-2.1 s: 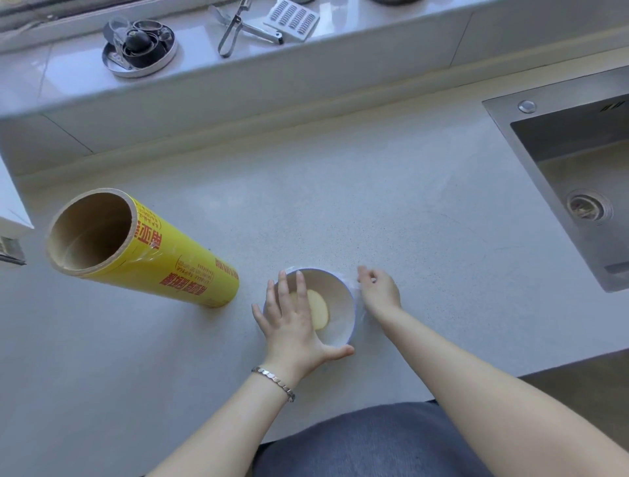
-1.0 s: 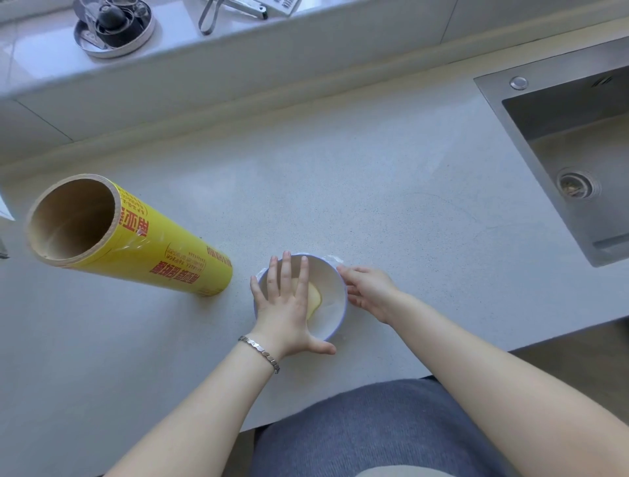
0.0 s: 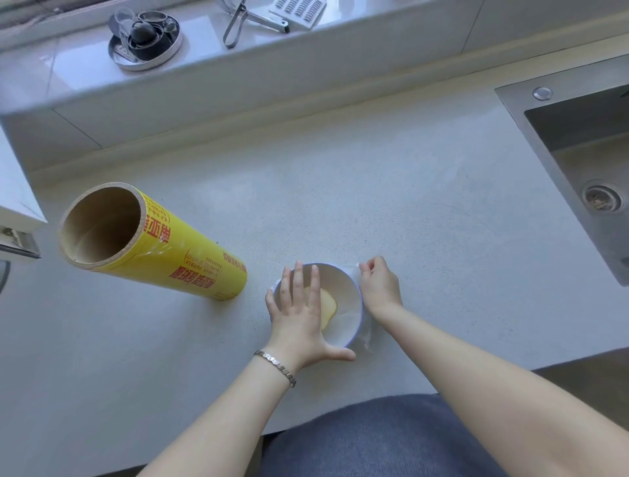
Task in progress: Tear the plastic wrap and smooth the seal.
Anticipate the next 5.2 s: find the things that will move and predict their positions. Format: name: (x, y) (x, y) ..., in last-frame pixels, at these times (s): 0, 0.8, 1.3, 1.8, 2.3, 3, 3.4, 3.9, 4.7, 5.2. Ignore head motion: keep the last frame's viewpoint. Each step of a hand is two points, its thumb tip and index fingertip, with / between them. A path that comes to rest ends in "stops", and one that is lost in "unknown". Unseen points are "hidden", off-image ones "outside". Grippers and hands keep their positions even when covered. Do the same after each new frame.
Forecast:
white blue-rimmed bowl with apple half: (316, 308) (314, 339) (308, 350) (319, 363) (316, 349) (328, 359) (323, 358) (318, 375) (324, 370) (319, 362)
clear plastic wrap sheet: (326, 306) (318, 332) (313, 335) (324, 351) (318, 345) (330, 353) (326, 350) (324, 362) (326, 365) (321, 358)
left hand: (354, 351)/(310, 261) (292, 277)/(300, 300) (283, 314)/(285, 300) (308, 343)/(299, 308) (297, 326)/(293, 299) (303, 306)/(318, 291) (307, 319)/(313, 305) (305, 324)/(318, 312) (302, 330)/(312, 314) (288, 320)/(299, 308)
right hand: (366, 261)/(365, 275) (350, 315)/(337, 308) (338, 263)/(348, 270) (323, 299)/(332, 306) (333, 312)/(311, 288) (339, 324)/(338, 319) (340, 299)/(341, 310) (345, 276)/(346, 286) (357, 266)/(349, 265) (366, 300)/(313, 307)

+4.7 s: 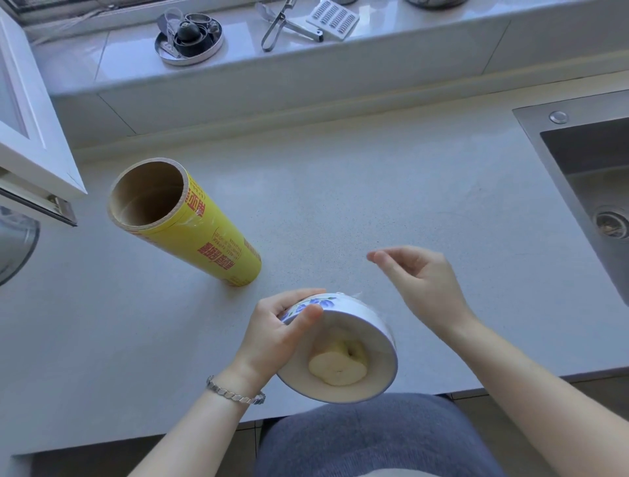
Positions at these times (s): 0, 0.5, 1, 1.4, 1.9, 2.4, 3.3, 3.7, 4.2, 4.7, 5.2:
white blue-rimmed bowl with apple half: (337, 347) (333, 338) (338, 339) (341, 342) (341, 353) (348, 362) (345, 354) (340, 353) (336, 339) (328, 334) (325, 344)
clear plastic wrap sheet: (339, 342) (335, 335) (340, 335) (343, 337) (343, 347) (350, 354) (347, 349) (342, 348) (338, 335) (331, 329) (329, 338)
left hand: (320, 307)/(329, 296) (308, 296)/(317, 289) (328, 278)/(340, 284) (324, 279)/(338, 296) (326, 301)/(335, 299) (344, 314)/(345, 305) (329, 311)/(331, 285) (330, 309)/(320, 270) (308, 290)/(321, 285) (299, 284)/(313, 283) (305, 293)/(313, 294)
right hand: (374, 255)/(366, 255) (384, 280)/(329, 292) (350, 303)/(341, 297) (351, 282)/(342, 302) (356, 290)/(356, 310) (339, 272)/(346, 294) (374, 259)/(357, 261) (338, 283)/(312, 296) (379, 284)/(338, 309) (352, 287)/(357, 298) (354, 289)/(352, 301)

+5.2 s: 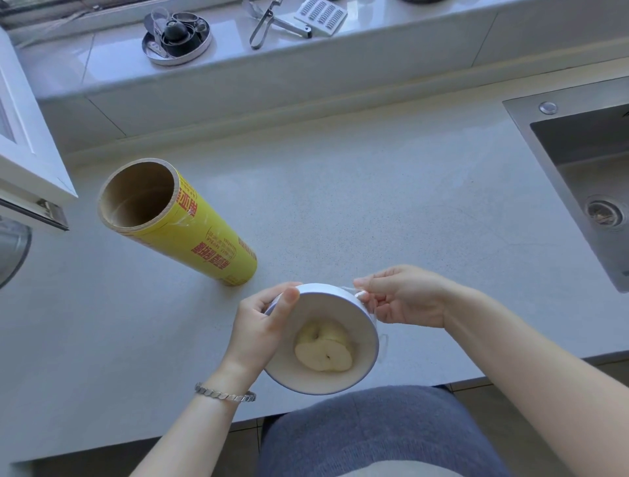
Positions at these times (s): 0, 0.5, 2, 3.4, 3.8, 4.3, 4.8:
white blue-rimmed bowl with apple half: (321, 339) (328, 346) (320, 310) (327, 352) (332, 360) (333, 383) (328, 380)
clear plastic wrap sheet: (325, 333) (332, 340) (324, 307) (331, 345) (337, 350) (335, 377) (330, 375)
left hand: (300, 289)/(308, 290) (301, 294)/(318, 296) (259, 271)/(294, 275) (318, 300)/(327, 300) (318, 302)/(334, 305) (324, 331)/(340, 330) (320, 324)/(331, 327)
right hand: (349, 284)/(347, 296) (347, 279)/(342, 292) (354, 283)/(337, 290) (350, 289)/(358, 304) (346, 271)/(350, 283) (334, 318)/(360, 324) (342, 315)/(322, 326)

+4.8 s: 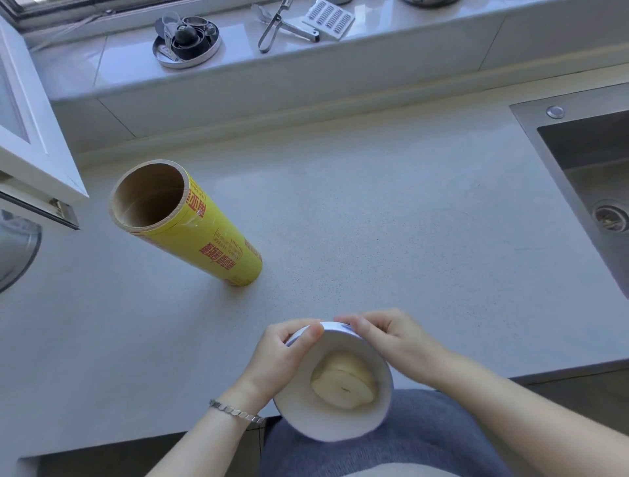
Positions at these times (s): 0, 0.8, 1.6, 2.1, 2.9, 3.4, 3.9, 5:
white blue-rimmed bowl with apple half: (332, 382) (339, 320) (342, 346) (350, 344) (339, 337) (343, 343) (350, 342) (338, 354)
clear plastic wrap sheet: (334, 377) (340, 315) (346, 336) (352, 339) (340, 332) (344, 338) (352, 338) (344, 346)
left hand: (325, 326)/(335, 329) (298, 250)/(318, 249) (333, 277)/(333, 293) (333, 296)/(345, 290) (310, 289)/(327, 285) (314, 289)/(334, 292) (330, 276)/(356, 286) (323, 295)/(338, 297)
right hand: (346, 317)/(327, 328) (360, 268)/(346, 288) (358, 236)/(357, 251) (340, 279)/(353, 288) (362, 298)/(336, 279) (342, 295)/(326, 300) (367, 251)/(358, 270) (362, 286)/(381, 299)

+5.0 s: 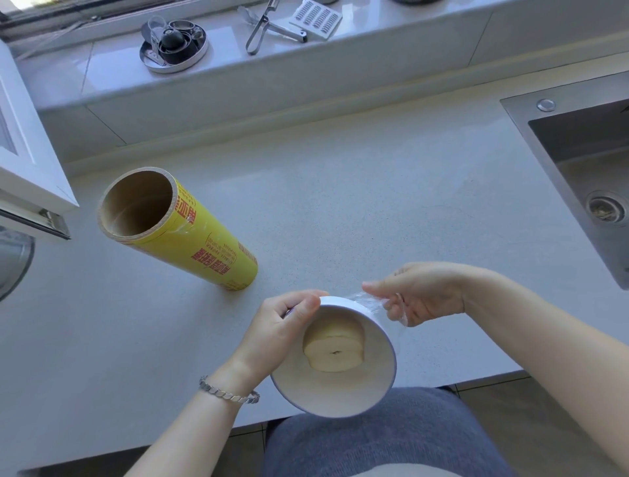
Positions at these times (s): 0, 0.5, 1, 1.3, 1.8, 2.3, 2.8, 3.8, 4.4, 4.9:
white blue-rimmed bowl with apple half: (333, 357) (339, 355) (343, 351) (339, 351) (333, 338) (336, 333) (346, 344) (343, 346) (349, 356) (339, 350)
clear plastic wrap sheet: (339, 348) (343, 347) (345, 346) (341, 346) (335, 333) (337, 330) (348, 340) (346, 338) (351, 350) (341, 345)
left hand: (316, 298)/(333, 299) (312, 288)/(340, 299) (313, 291)/(340, 292) (307, 292)/(335, 293) (299, 278)/(323, 282) (296, 279)/(322, 279) (343, 271)/(341, 300) (316, 281)/(323, 308) (327, 299)/(345, 305) (314, 286)/(325, 310)
right hand: (357, 287)/(375, 299) (376, 274)/(359, 286) (349, 289)/(353, 291) (344, 294)/(343, 303) (357, 301)/(339, 278) (345, 296)/(327, 296) (341, 270)/(342, 265) (356, 255)/(340, 271) (344, 287)/(353, 303) (367, 292)/(347, 282)

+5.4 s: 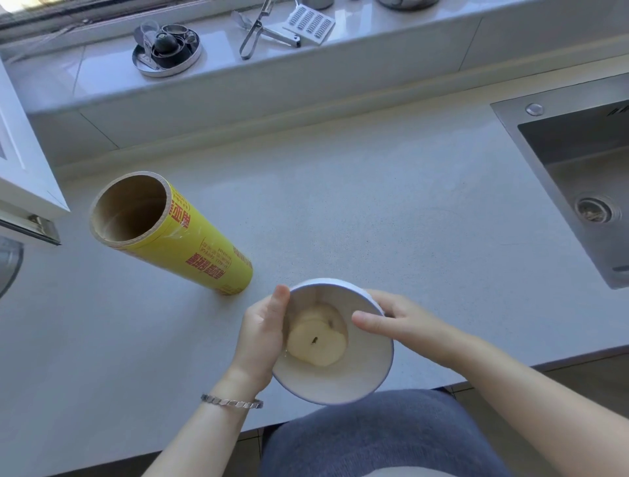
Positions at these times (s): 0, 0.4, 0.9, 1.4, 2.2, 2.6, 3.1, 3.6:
white blue-rimmed bowl with apple half: (332, 341) (335, 333) (333, 345) (330, 359) (333, 347) (329, 305) (327, 288) (322, 274)
clear plastic wrap sheet: (333, 337) (336, 329) (336, 340) (334, 352) (335, 343) (329, 303) (327, 286) (321, 272)
left hand: (290, 275)/(313, 301) (301, 275)/(318, 271) (313, 274)/(325, 302) (313, 294)/(335, 299) (303, 280)/(324, 294) (286, 250)/(310, 272) (281, 258)/(309, 268) (278, 258)/(294, 262)
right hand: (350, 316)/(329, 309) (357, 305)/(342, 296) (355, 281)/(357, 293) (353, 285)/(350, 307) (340, 283)/(313, 281) (365, 259)/(339, 275) (353, 247)/(333, 262) (354, 240)/(344, 247)

